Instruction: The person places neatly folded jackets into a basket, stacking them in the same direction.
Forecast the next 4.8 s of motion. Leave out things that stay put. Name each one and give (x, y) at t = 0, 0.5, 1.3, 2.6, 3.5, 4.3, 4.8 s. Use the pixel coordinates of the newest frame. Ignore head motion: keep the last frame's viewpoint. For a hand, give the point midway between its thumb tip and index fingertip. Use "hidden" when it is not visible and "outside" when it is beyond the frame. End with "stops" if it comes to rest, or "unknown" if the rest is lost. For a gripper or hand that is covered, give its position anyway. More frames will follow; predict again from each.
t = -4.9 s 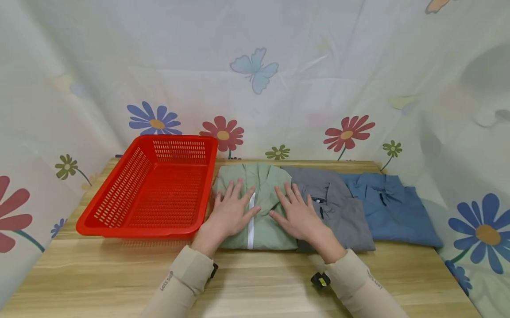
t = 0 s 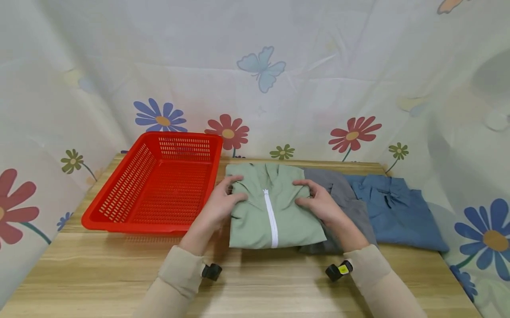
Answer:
folded light green jacket: (272, 204) (269, 199) (259, 196) (224, 177) (192, 173) (168, 174) (163, 178)
left hand: (240, 184) (238, 180) (227, 176) (196, 159) (166, 156) (147, 158) (141, 162)
right hand: (288, 190) (287, 184) (280, 181) (251, 165) (222, 162) (200, 165) (195, 170)

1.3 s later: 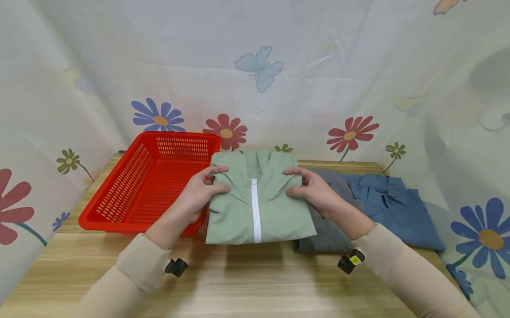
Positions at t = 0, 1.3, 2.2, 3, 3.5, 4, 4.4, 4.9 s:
folded light green jacket: (257, 195) (222, 177) (190, 172) (166, 174) (161, 178) (161, 178) (164, 188) (164, 188)
left hand: (225, 176) (194, 159) (164, 156) (144, 158) (139, 162) (140, 161) (135, 156) (135, 158)
right hand: (278, 180) (249, 165) (220, 162) (198, 165) (194, 170) (194, 170) (198, 169) (202, 171)

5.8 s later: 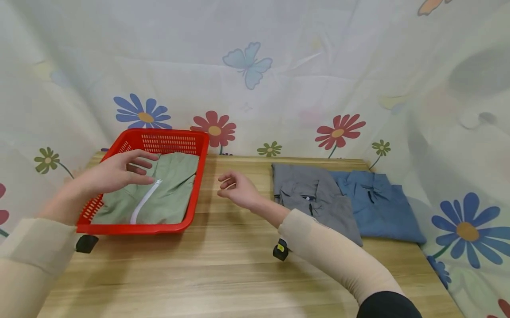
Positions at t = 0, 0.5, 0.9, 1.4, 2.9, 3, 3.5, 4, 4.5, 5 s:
folded gray jacket: (316, 203) (316, 203) (316, 203) (316, 203) (299, 204) (295, 204) (282, 205) (271, 207) stops
left hand: (156, 170) (182, 180) (199, 188) (221, 201) (239, 202) (238, 200) (240, 197) (239, 193) stops
right hand: (215, 186) (235, 202) (249, 208) (276, 201) (294, 195) (291, 195) (278, 196) (267, 198) (272, 196) (287, 194)

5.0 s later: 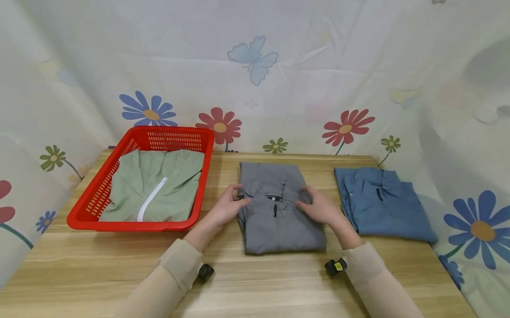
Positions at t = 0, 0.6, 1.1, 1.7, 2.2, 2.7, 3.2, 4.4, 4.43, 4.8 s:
folded gray jacket: (277, 206) (277, 206) (275, 208) (272, 212) (272, 214) (274, 215) (274, 214) (264, 203) (263, 203) (254, 196)
left hand: (242, 191) (243, 190) (241, 187) (242, 190) (245, 196) (247, 198) (248, 195) (231, 182) (230, 181) (218, 173)
right hand: (293, 192) (291, 195) (291, 197) (288, 202) (289, 203) (289, 201) (292, 198) (283, 185) (282, 184) (274, 174)

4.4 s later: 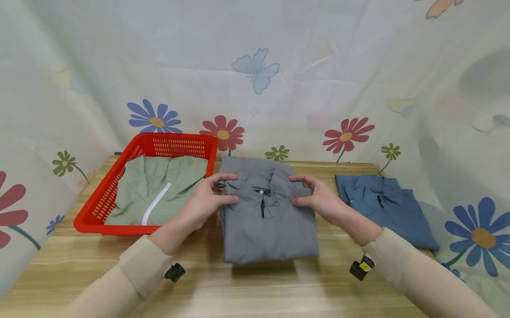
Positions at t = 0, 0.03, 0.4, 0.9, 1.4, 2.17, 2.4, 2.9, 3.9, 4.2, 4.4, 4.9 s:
folded gray jacket: (265, 208) (265, 207) (255, 200) (239, 191) (219, 181) (181, 176) (172, 176) (162, 178) (159, 185) stops
left hand: (233, 186) (232, 186) (221, 177) (205, 167) (188, 157) (157, 153) (149, 154) (141, 155) (125, 156) (125, 155) (129, 156) (145, 156)
right hand: (284, 189) (283, 189) (275, 179) (259, 172) (244, 163) (211, 161) (203, 162) (194, 164) (198, 168) (202, 169) (206, 170) (214, 177)

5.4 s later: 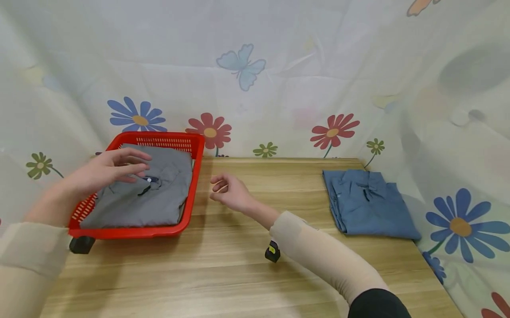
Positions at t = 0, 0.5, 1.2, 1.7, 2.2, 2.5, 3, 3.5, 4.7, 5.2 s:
folded blue jacket: (370, 203) (370, 203) (370, 203) (370, 203) (370, 203) (370, 203) (369, 204) (347, 203) (297, 204) (285, 207)
left hand: (147, 164) (170, 177) (197, 188) (212, 199) (225, 213) (233, 220) (235, 224) (237, 222) (241, 214) (240, 209)
right hand: (207, 189) (222, 203) (256, 209) (281, 203) (315, 193) (326, 194) (326, 200) (308, 199) (268, 203) (256, 208)

